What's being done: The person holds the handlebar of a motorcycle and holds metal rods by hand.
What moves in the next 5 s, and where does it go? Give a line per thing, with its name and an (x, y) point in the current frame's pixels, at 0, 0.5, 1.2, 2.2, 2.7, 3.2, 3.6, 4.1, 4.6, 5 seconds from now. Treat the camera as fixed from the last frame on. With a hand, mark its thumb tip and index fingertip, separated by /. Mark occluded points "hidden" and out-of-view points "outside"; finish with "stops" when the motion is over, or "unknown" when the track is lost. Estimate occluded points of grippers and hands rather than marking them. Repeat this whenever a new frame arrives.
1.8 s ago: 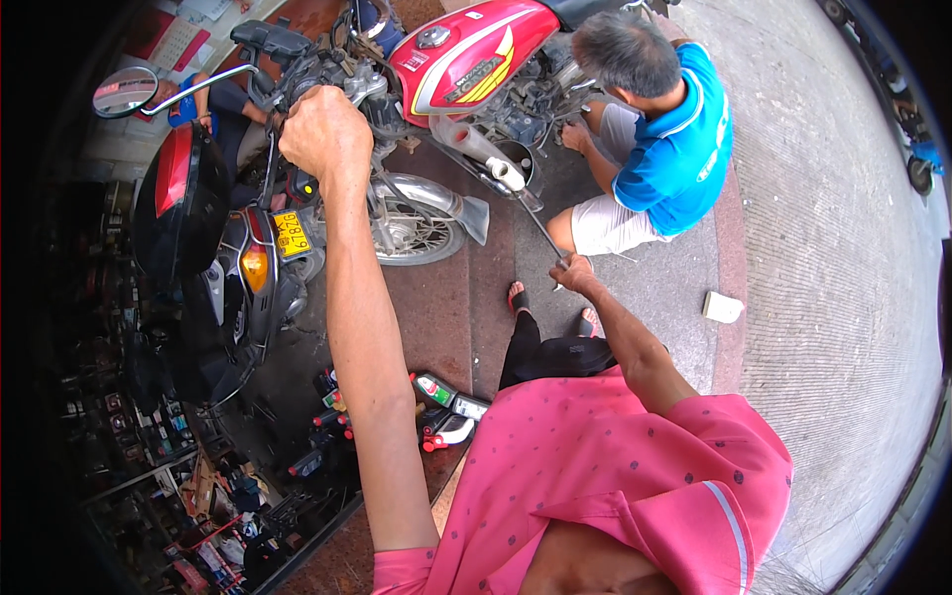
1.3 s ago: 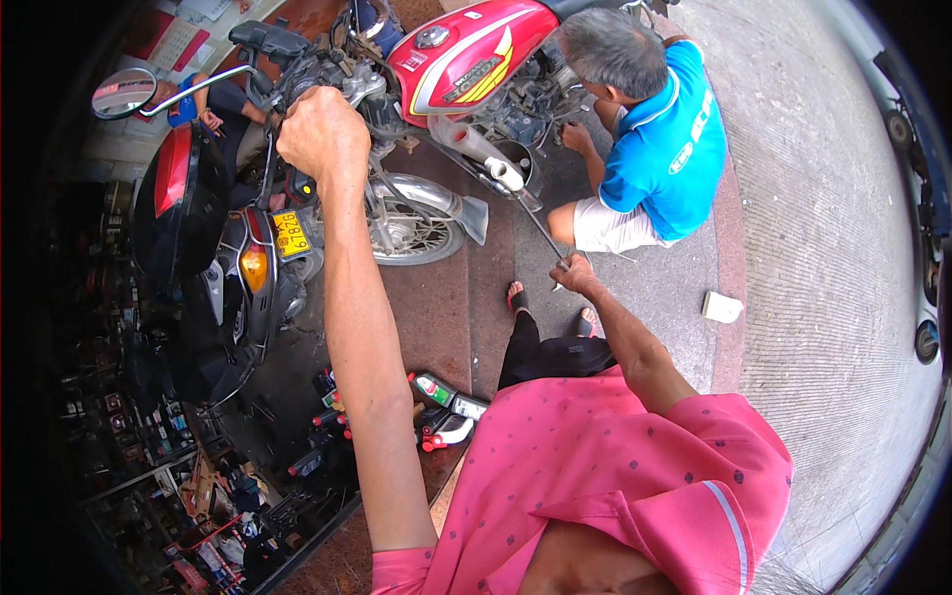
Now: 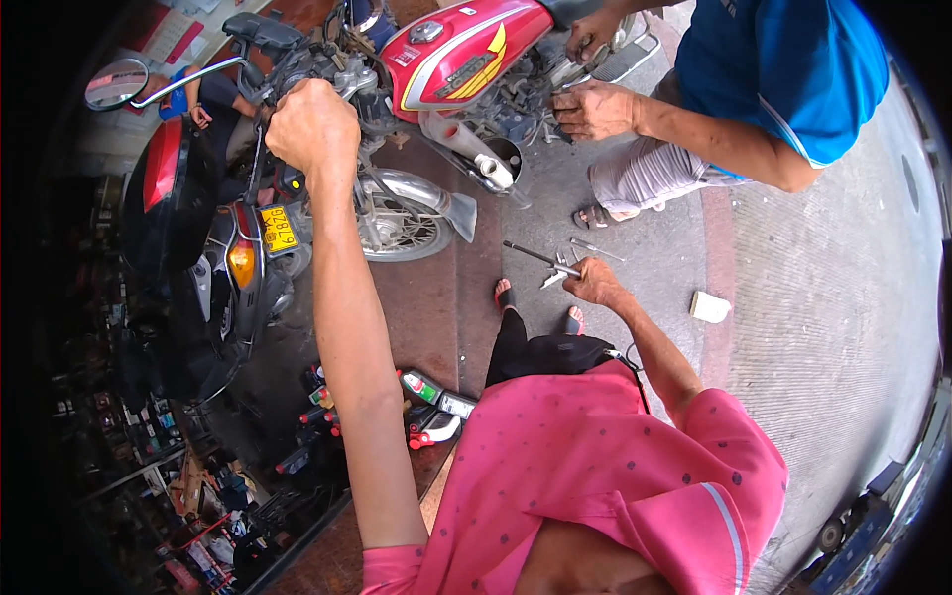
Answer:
metal T-handle socket wrench: (547, 260) (625, 316) (641, 316) (634, 321) (624, 305) (625, 312) (625, 316) (618, 315) (623, 319) (626, 313)
left hand: (324, 99)/(309, 105) (337, 102)/(318, 101) (494, 384)/(477, 373) (499, 386)/(498, 387) (498, 386)/(497, 388) (495, 389)/(495, 391) (492, 390)/(492, 392) (489, 393)/(490, 396) (480, 398)/(483, 401) (482, 405)/(486, 408)
right hand: (570, 284)/(578, 282) (627, 333)/(633, 331) (641, 333)/(646, 337) (640, 336)/(648, 338) (627, 319)/(636, 322) (628, 327)/(637, 328) (632, 332)/(636, 332) (621, 329)/(627, 325) (628, 335)/(633, 331) (634, 330)/(636, 327)

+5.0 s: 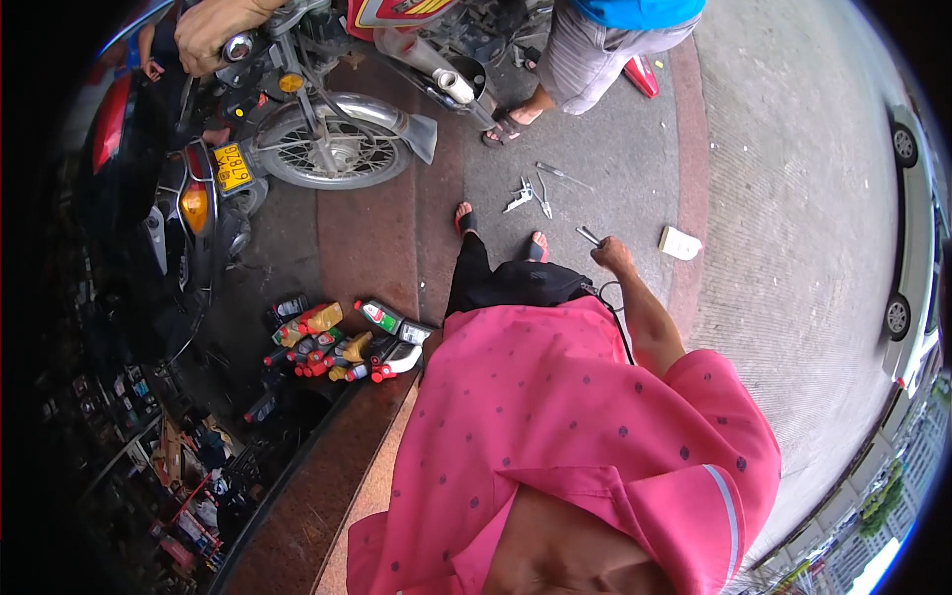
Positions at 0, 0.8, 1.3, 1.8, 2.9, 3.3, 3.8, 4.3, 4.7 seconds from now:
metal T-handle socket wrench: (591, 238) (625, 288) (654, 216) (593, 123) (486, 114) (549, 144) (567, 120) (549, 105) (546, 116)
left hand: (440, 332)/(444, 335) (435, 317)/(439, 321) (451, 304)/(453, 307) (569, 300)/(576, 299) (486, 322)/(492, 325) (464, 297)/(469, 300) (484, 272)/(487, 275) (501, 288)/(498, 291) (490, 285)/(494, 288)
right hand: (599, 255)/(602, 253) (628, 303)/(631, 307) (663, 226)/(667, 233) (626, 129)/(637, 129) (525, 130)/(533, 136) (585, 153)/(592, 157) (607, 127)/(618, 133) (594, 116)/(604, 122) (592, 126)/(603, 132)

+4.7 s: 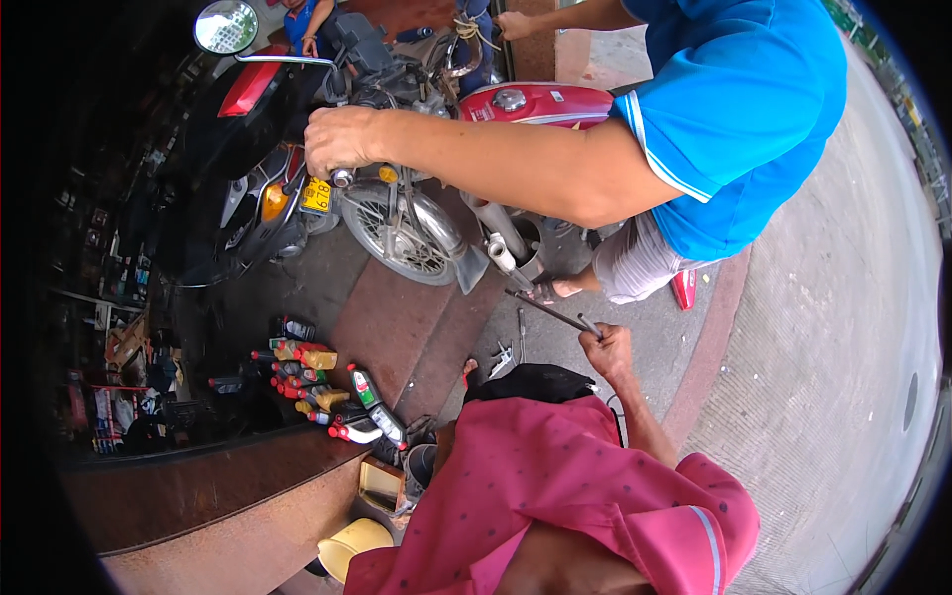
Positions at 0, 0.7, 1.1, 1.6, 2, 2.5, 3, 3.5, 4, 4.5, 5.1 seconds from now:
metal T-handle socket wrench: (558, 315) (543, 324) (535, 338) (514, 346) (540, 354) (587, 378) (570, 452) (565, 368) (532, 312) (516, 251) (510, 303)
left hand: (462, 418)/(464, 422) (458, 430)/(460, 433) (456, 425)/(458, 428) (398, 314)/(399, 309) (358, 175)/(338, 168) (367, 164)/(343, 165) (411, 128)/(394, 116) (422, 138)/(379, 124) (376, 127)/(367, 115) (403, 123)/(364, 103) (399, 118)/(369, 104)
right hand: (590, 338)/(597, 346) (572, 346)/(579, 358) (569, 361)/(575, 367) (552, 370)/(561, 376) (567, 376)/(575, 381) (589, 394)/(596, 394) (565, 458)/(566, 467) (572, 394)/(574, 387) (549, 360)/(546, 344) (526, 279)/(524, 271) (513, 326)/(510, 317)

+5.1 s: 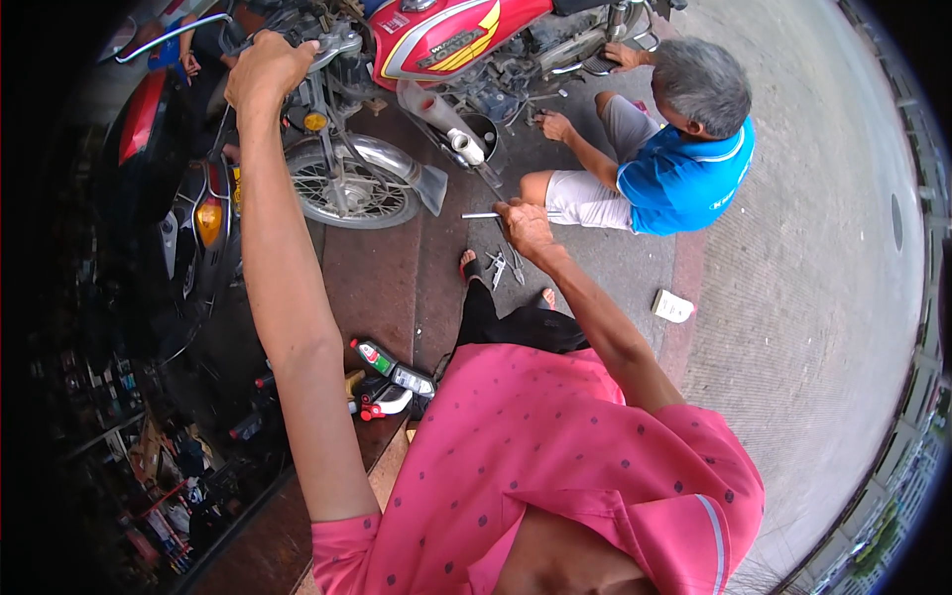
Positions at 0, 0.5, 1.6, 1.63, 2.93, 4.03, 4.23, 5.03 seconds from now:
metal T-handle socket wrench: (494, 196) (498, 206) (530, 237) (535, 239) (501, 200) stops
left hand: (312, 42)/(272, 49) (313, 42)/(272, 51) (289, 55)/(270, 55) (288, 53)/(269, 53) (288, 50)/(271, 50) (290, 48)/(267, 46) (296, 40)/(271, 37) (310, 40)/(292, 44)
right hand: (506, 219)/(499, 211) (507, 223)/(498, 216) (539, 251)/(539, 241) (544, 255)/(545, 248) (516, 222)/(512, 210) (521, 233)/(514, 212) stops

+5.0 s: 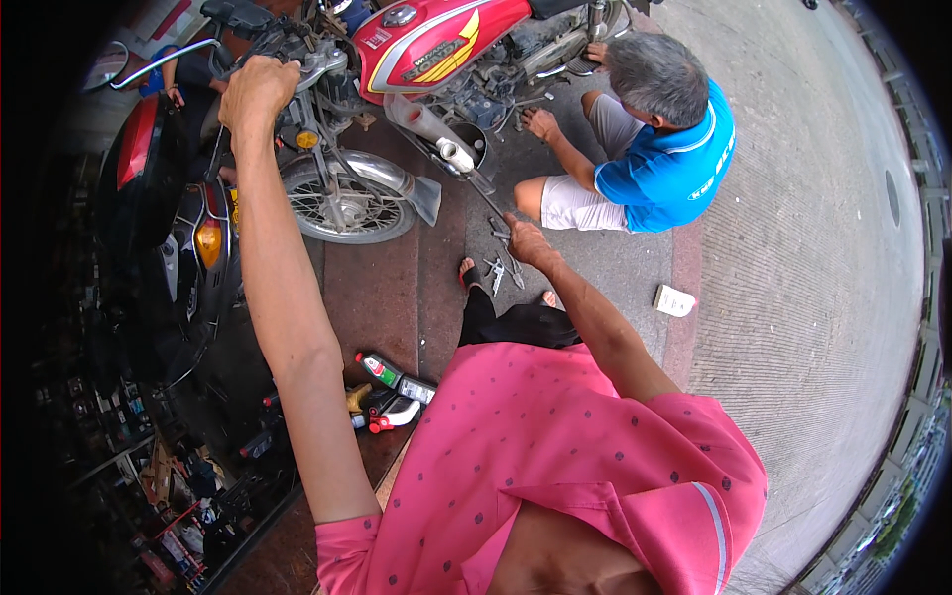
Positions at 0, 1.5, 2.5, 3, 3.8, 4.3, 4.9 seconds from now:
metal T-handle socket wrench: (492, 205) (504, 210) (601, 287) (590, 310) (602, 287) (583, 273) (495, 167)
left hand: (296, 61)/(279, 65) (305, 65)/(291, 75) (308, 62)/(287, 75) (307, 65)/(287, 76) (309, 66)/(291, 78) stops
right hand: (519, 236)/(508, 216) (527, 237)/(515, 216) (601, 305)/(602, 306) (589, 323)/(599, 327) (603, 274)/(600, 285) (591, 263)/(591, 273) (614, 236)/(624, 256)

